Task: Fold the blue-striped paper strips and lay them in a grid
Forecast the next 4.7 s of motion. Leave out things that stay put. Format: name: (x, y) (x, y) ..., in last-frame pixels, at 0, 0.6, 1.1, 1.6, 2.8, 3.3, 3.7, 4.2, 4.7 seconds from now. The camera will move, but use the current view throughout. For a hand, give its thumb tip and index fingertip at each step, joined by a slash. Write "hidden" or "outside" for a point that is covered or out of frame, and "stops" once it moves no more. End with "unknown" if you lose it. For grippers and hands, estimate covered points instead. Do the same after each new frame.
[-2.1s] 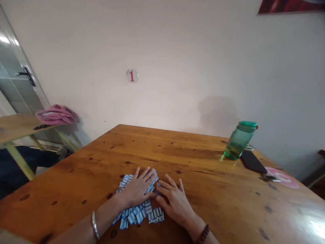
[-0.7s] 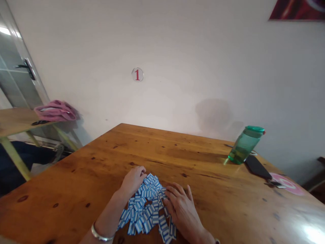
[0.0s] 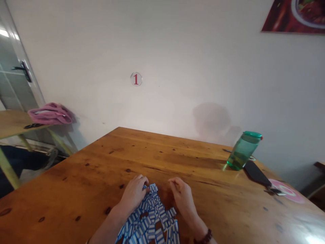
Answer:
small stack of blue-striped paper strips: hidden hidden hidden (148, 186) (161, 183) (160, 188) (151, 182) (150, 182) (158, 185)
blue-striped paper strip: hidden hidden hidden hidden hidden hidden hidden (163, 197) (166, 188)
left hand: (146, 186)/(148, 186) (146, 190)/(150, 187) (146, 189)/(150, 188) (147, 189)/(151, 190) (166, 183)/(166, 182) (163, 190)/(164, 188) (155, 179)/(154, 181) (152, 178)/(154, 179) (161, 185)/(163, 182)
right hand: (171, 179)/(167, 183) (170, 183)/(165, 185) (168, 184)/(163, 187) (168, 184)/(162, 186) (162, 185)/(164, 191) (165, 186)/(164, 190) (164, 210)/(158, 206) (164, 198)/(165, 198) (168, 184)/(168, 191)

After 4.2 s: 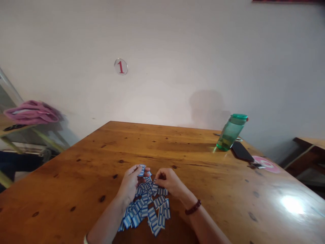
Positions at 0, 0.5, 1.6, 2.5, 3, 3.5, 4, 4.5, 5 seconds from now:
small stack of blue-striped paper strips: (142, 170) (150, 173) (155, 179) (146, 171) (148, 173) (150, 172) (155, 176) (157, 178) (159, 178)
blue-striped paper strip: (155, 182) (157, 174) hidden hidden hidden hidden hidden hidden hidden
blue-striped paper strip: hidden hidden hidden hidden hidden (163, 188) (161, 178) (161, 179) hidden
left hand: (144, 167)/(145, 168) (153, 172)/(155, 169) (158, 178)/(161, 178) (148, 171)/(147, 170) (151, 172)/(148, 171) (153, 172)/(151, 171) (157, 174)/(157, 178) (157, 175)/(155, 180) (160, 175)/(155, 180)
right hand: (156, 183)/(157, 183) (159, 170)/(159, 177) (159, 175)/(159, 177) (164, 190)/(161, 187) (165, 191)/(159, 186) (166, 184)/(164, 186) (161, 176)/(164, 178) stops

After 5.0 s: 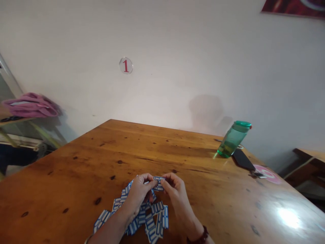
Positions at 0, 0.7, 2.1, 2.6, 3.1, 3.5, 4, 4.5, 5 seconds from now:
small stack of blue-striped paper strips: (158, 182) (159, 182) (159, 182) (144, 169) (142, 167) (139, 167) (139, 167) (146, 171) (153, 178)
blue-striped paper strip: hidden hidden hidden hidden hidden hidden (150, 180) (163, 179) (160, 180)
left hand: (160, 179)/(154, 184) (160, 178)/(157, 189) (161, 179)/(160, 189) (147, 169)/(146, 172) (143, 167)/(142, 168) (141, 166)/(139, 167) (141, 166)/(139, 167) (147, 169)/(146, 172) (154, 175)/(153, 179)
right hand: (161, 178)/(162, 182) (162, 178)/(164, 184) (160, 180)/(163, 182) (161, 187)/(151, 179) (162, 185)/(153, 182) (149, 176)/(144, 176) (153, 179)/(149, 180) (161, 179)/(158, 184) (158, 180)/(162, 184)

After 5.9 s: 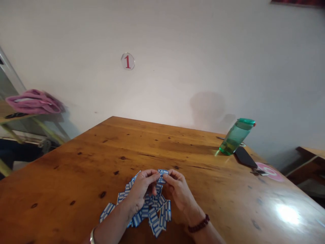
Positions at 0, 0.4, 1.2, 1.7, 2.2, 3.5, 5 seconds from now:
small stack of blue-striped paper strips: (162, 175) (162, 175) (162, 175) (162, 175) (161, 173) (142, 162) (129, 157)
left hand: (162, 173)/(159, 179) (161, 173)/(159, 179) (160, 172)/(160, 179) (162, 174)/(161, 180) (163, 175)/(161, 180) (145, 163)/(141, 164) (133, 158)/(128, 161)
right hand: (164, 175)/(166, 178) (164, 174)/(168, 180) (164, 173)/(167, 178) (163, 173)/(166, 178) (163, 173)/(165, 177) (157, 187)/(154, 188) (140, 190)/(133, 187)

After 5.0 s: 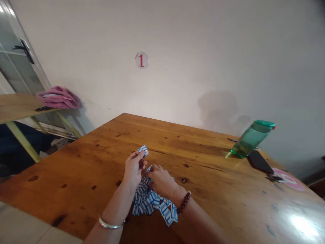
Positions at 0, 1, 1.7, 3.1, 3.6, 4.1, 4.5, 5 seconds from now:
small stack of blue-striped paper strips: (143, 151) (170, 169) (172, 169) (176, 170) (175, 169) (176, 165) (176, 167) (179, 166)
left hand: (147, 152)/(142, 154) (173, 169)/(171, 175) (176, 172)/(173, 170) (170, 179)/(172, 165) (175, 169)/(176, 170) (176, 165)/(173, 167) (175, 166)/(175, 168) (181, 167)/(178, 168)
right hand: (152, 182)/(145, 179) (175, 170)/(179, 173) (173, 169)/(173, 172) (181, 170)/(178, 172) (177, 170)/(176, 172) (180, 166)/(179, 171) (178, 167)/(177, 168) (181, 166)/(182, 171)

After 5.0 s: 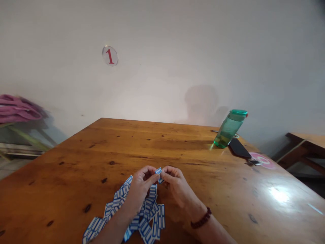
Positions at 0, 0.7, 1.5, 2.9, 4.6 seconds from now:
small stack of blue-striped paper strips: (159, 174) (162, 172) (161, 175) (157, 173) (168, 160)
left hand: (160, 174)/(159, 176) (151, 175)/(153, 166) (153, 188)/(159, 169) (157, 175)/(157, 178) (138, 163)/(138, 162)
right hand: (160, 173)/(163, 178) (166, 171)/(164, 175) (165, 173)/(164, 177) (157, 173)/(159, 177) (170, 154)/(172, 152)

